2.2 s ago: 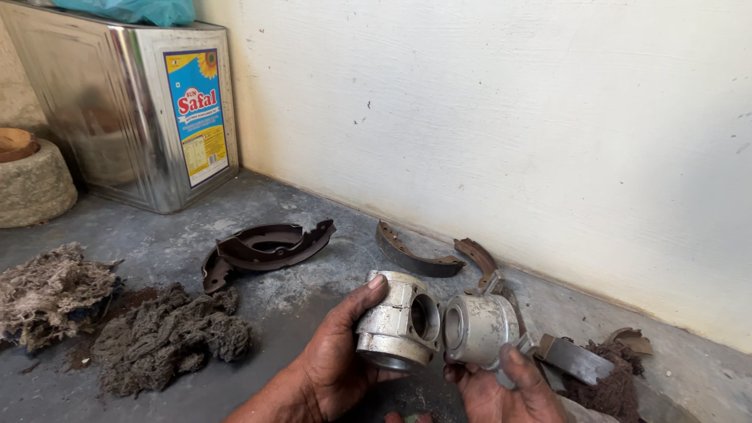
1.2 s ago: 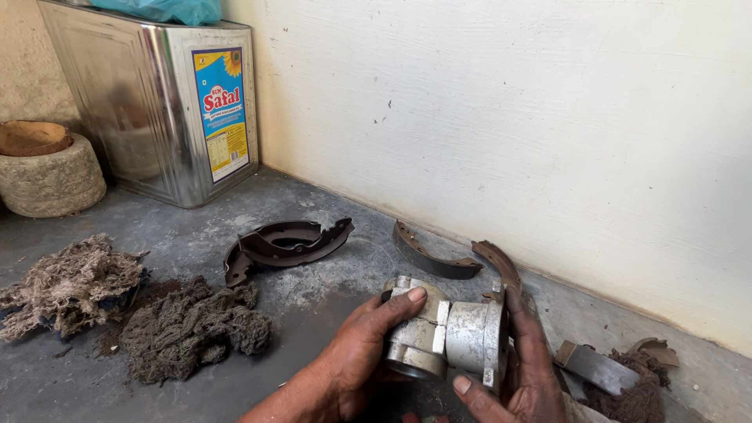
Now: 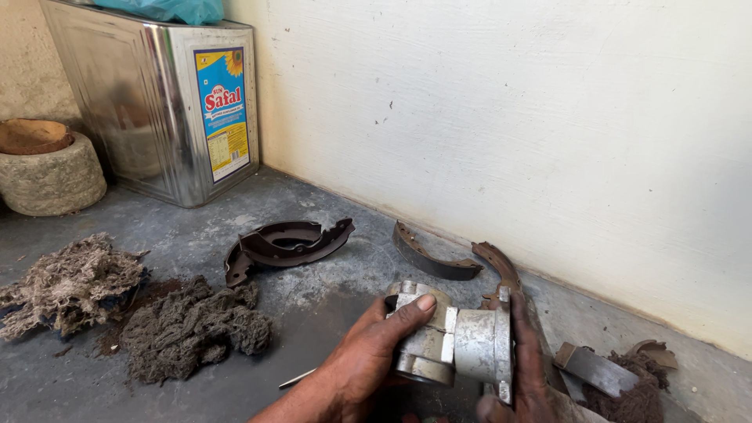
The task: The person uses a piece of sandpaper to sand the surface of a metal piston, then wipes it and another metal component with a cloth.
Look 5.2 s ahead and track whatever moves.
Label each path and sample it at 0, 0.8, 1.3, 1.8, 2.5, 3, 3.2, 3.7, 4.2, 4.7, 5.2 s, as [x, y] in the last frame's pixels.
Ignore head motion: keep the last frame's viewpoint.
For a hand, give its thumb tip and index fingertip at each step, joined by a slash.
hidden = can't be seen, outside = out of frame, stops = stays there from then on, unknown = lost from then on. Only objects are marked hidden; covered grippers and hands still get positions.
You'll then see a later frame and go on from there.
silver cylindrical housing with side ports: [424, 334] [431, 329] [456, 344] [464, 352] [439, 363] [438, 364] [440, 360] [446, 349] [457, 349] [451, 349] [456, 343]
silver flanged cup with lugs: [484, 344] [495, 332] [511, 337] [518, 344] [467, 312] [443, 305] [430, 306] [413, 303] [437, 297] [428, 293] [439, 293]
green and yellow screwdriver: hidden [380, 359] [380, 359] [380, 359] [373, 327] hidden hidden hidden [392, 345] [310, 316] [307, 297]
left hand: [426, 293]/[418, 304] [405, 275]/[459, 306] [436, 291]/[471, 318] [452, 300]/[450, 334] [452, 363]/[454, 290] [438, 356]/[440, 301] [430, 355]/[431, 297] [419, 358]/[422, 302] [432, 346]/[435, 303] [370, 381]/[370, 286] [453, 340]/[443, 278]
right hand: [497, 361]/[511, 291] [479, 383]/[513, 285] [515, 362]/[533, 296] [529, 363]/[541, 309] [423, 343]/[484, 278] [519, 327]/[535, 305] [476, 372]/[488, 313] [434, 372]/[471, 314] [433, 375]/[484, 307] [434, 374]/[485, 309] [427, 376]/[485, 308]

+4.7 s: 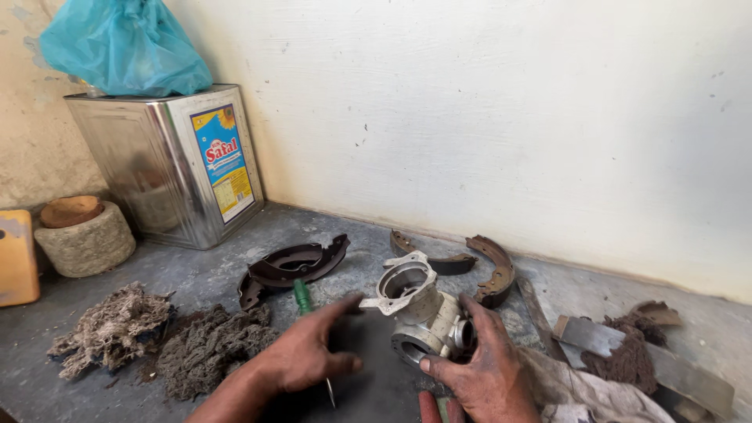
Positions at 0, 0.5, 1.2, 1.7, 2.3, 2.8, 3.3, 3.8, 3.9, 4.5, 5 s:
silver cylindrical housing with side ports: [435, 334] [440, 329] [434, 330] [430, 332] [442, 332] [450, 334] [445, 325] [447, 327] [449, 330] [451, 341] [436, 346]
silver flanged cup with lugs: [407, 287] [405, 282] [400, 277] [382, 265] [388, 271] [396, 269] [409, 275] [407, 278] [407, 278] [416, 292] [446, 307]
green and yellow screwdriver: [310, 327] [308, 309] stops
left hand: [360, 371]/[356, 290] [415, 319]/[412, 270] [401, 307]/[407, 271] [373, 276]/[400, 277] [372, 272]/[409, 279] [382, 274]/[419, 279] [393, 282]/[419, 284] [398, 290]/[423, 285] [398, 293]/[423, 287] [418, 336]/[421, 294] [422, 344]/[424, 286]
right hand: [420, 358]/[462, 293] [416, 361]/[464, 293] [415, 361]/[463, 289] [437, 351]/[463, 293] [432, 349]/[477, 295] [462, 334]/[497, 305] [433, 332]/[491, 296] [433, 335]/[493, 300] [436, 344]/[497, 309] [433, 370]/[479, 289] [428, 374]/[457, 295]

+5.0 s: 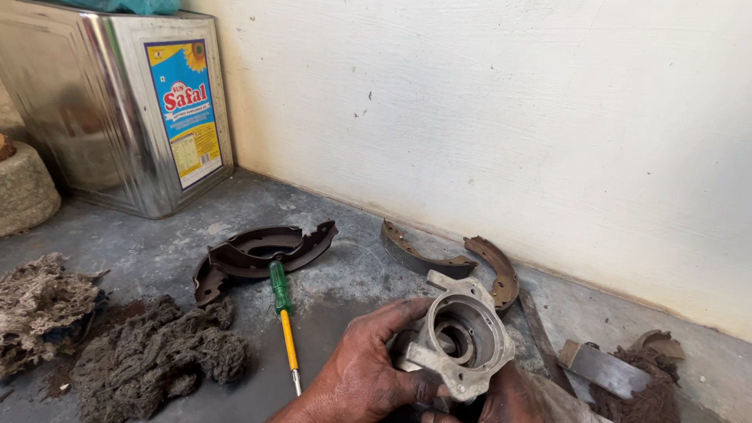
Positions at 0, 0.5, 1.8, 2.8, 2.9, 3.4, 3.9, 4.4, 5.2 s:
silver cylindrical housing with side ports: [441, 376] [427, 364] [430, 371] [426, 369] [425, 371] [418, 343] [398, 304] [393, 298] [392, 302]
silver flanged cup with lugs: [463, 335] [471, 341] [476, 355] [474, 352] [473, 353] [541, 343] [541, 329] [521, 343] [512, 359]
left hand: [442, 391]/[442, 309] [438, 394]/[446, 313] [452, 406]/[445, 313] [455, 416]/[449, 313] [452, 420]/[448, 316] [413, 363]/[405, 286] [379, 274]/[387, 266] [346, 271]/[381, 271] [329, 263]/[394, 273]
right hand: [430, 412]/[468, 315] [450, 393]/[486, 314] [446, 387]/[477, 318] [444, 390]/[481, 319] [444, 387]/[479, 324] [513, 366]/[547, 326] [547, 351]/[554, 323] [528, 348]/[531, 318] [527, 360]/[523, 320]

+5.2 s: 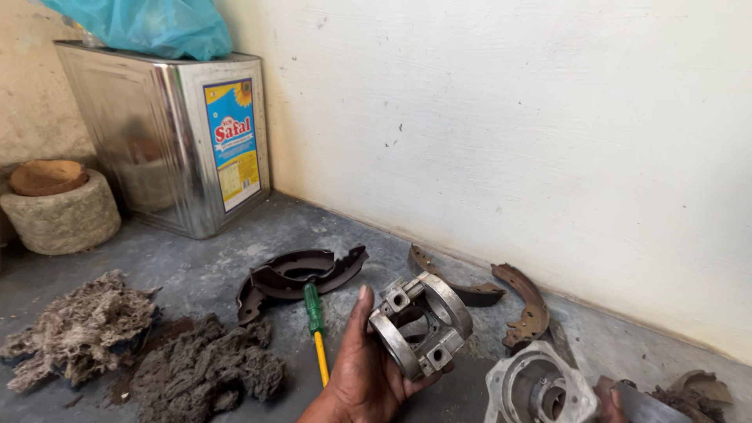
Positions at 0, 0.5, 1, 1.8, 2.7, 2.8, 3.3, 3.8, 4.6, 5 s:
silver cylindrical housing with side ports: [421, 325] [422, 324] [431, 327] [450, 350] [463, 373] [466, 376] [467, 378] [459, 373] [455, 397] [467, 396]
silver flanged cup with lugs: [541, 389] [526, 380] [517, 375] [557, 366] [556, 367] [562, 368] [566, 355] [546, 353] [482, 344] [476, 335]
left hand: [363, 287]/[423, 298] [378, 293]/[417, 299] [401, 310]/[420, 291] [454, 409]/[431, 281] outside/[452, 303] outside/[454, 302] outside/[461, 333] [472, 395]/[447, 333] [472, 409]/[460, 342] [468, 382]/[459, 330]
right hand: [556, 391]/[552, 349] [557, 398]/[548, 347] [546, 399]/[542, 350] [581, 394]/[574, 352] [539, 406]/[560, 354] [540, 408]/[559, 352] [606, 371]/[556, 354] [573, 380]/[552, 362] [477, 387]/[502, 328] [478, 377]/[496, 332]

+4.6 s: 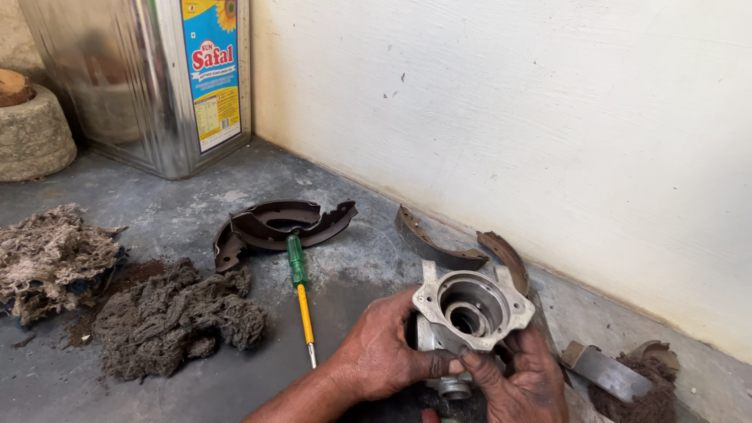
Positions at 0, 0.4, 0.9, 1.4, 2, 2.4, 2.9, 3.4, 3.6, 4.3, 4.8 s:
silver cylindrical housing with side ports: [444, 356] [456, 355] [458, 343] [454, 349] [443, 353] [444, 356] [443, 352] [444, 347] [441, 346] [431, 350] [431, 357]
silver flanged cup with lugs: [472, 307] [469, 297] [463, 282] [459, 282] [446, 285] [448, 287] [444, 283] [451, 285] stops
left hand: [463, 369]/[453, 302] [461, 342]/[452, 291] [457, 316]/[445, 285] [452, 310]/[440, 292] [442, 312]/[435, 284] [452, 327]/[441, 278] [445, 315]/[438, 293] [445, 348]/[445, 303] [446, 337]/[441, 297] [438, 308]/[433, 294] [428, 297]/[418, 277]
right hand: [466, 347]/[493, 292] [469, 338]/[487, 296] [442, 359]/[482, 295] [431, 364]/[478, 295] [424, 374]/[473, 294] [419, 380]/[477, 289] [439, 366]/[482, 294] [438, 368]/[481, 298] [434, 374]/[477, 299] [445, 376]/[467, 308] [465, 366]/[479, 304]

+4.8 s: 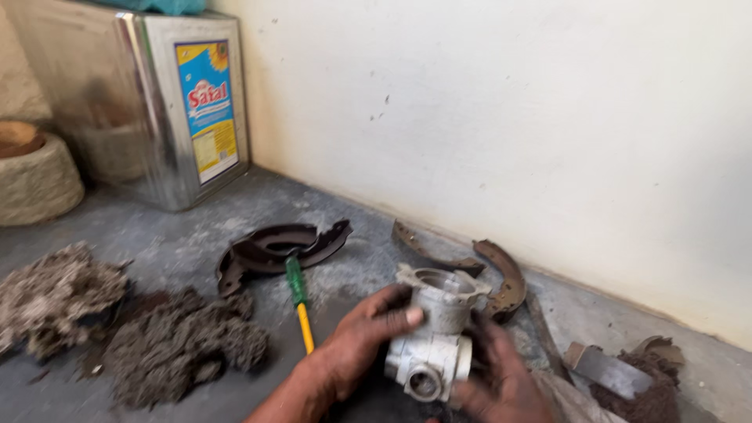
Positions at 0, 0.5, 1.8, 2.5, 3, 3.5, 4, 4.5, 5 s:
silver flanged cup with lugs: [443, 297] [445, 301] [446, 307] [444, 305] [440, 289] stops
left hand: [419, 311]/[412, 293] [409, 310]/[417, 297] [422, 324]/[434, 306] [425, 321]/[430, 309] [419, 295]/[433, 308] [410, 286]/[432, 312] [403, 281]/[431, 313] [400, 288]/[436, 307] [403, 293]/[430, 305]
right hand: [462, 376]/[475, 315] [486, 345]/[473, 321] [474, 358]/[467, 323] [489, 349]/[466, 322] [507, 343]/[468, 316] [517, 352]/[466, 316] [506, 352]/[468, 315] [508, 354]/[471, 313] [504, 350]/[472, 308]

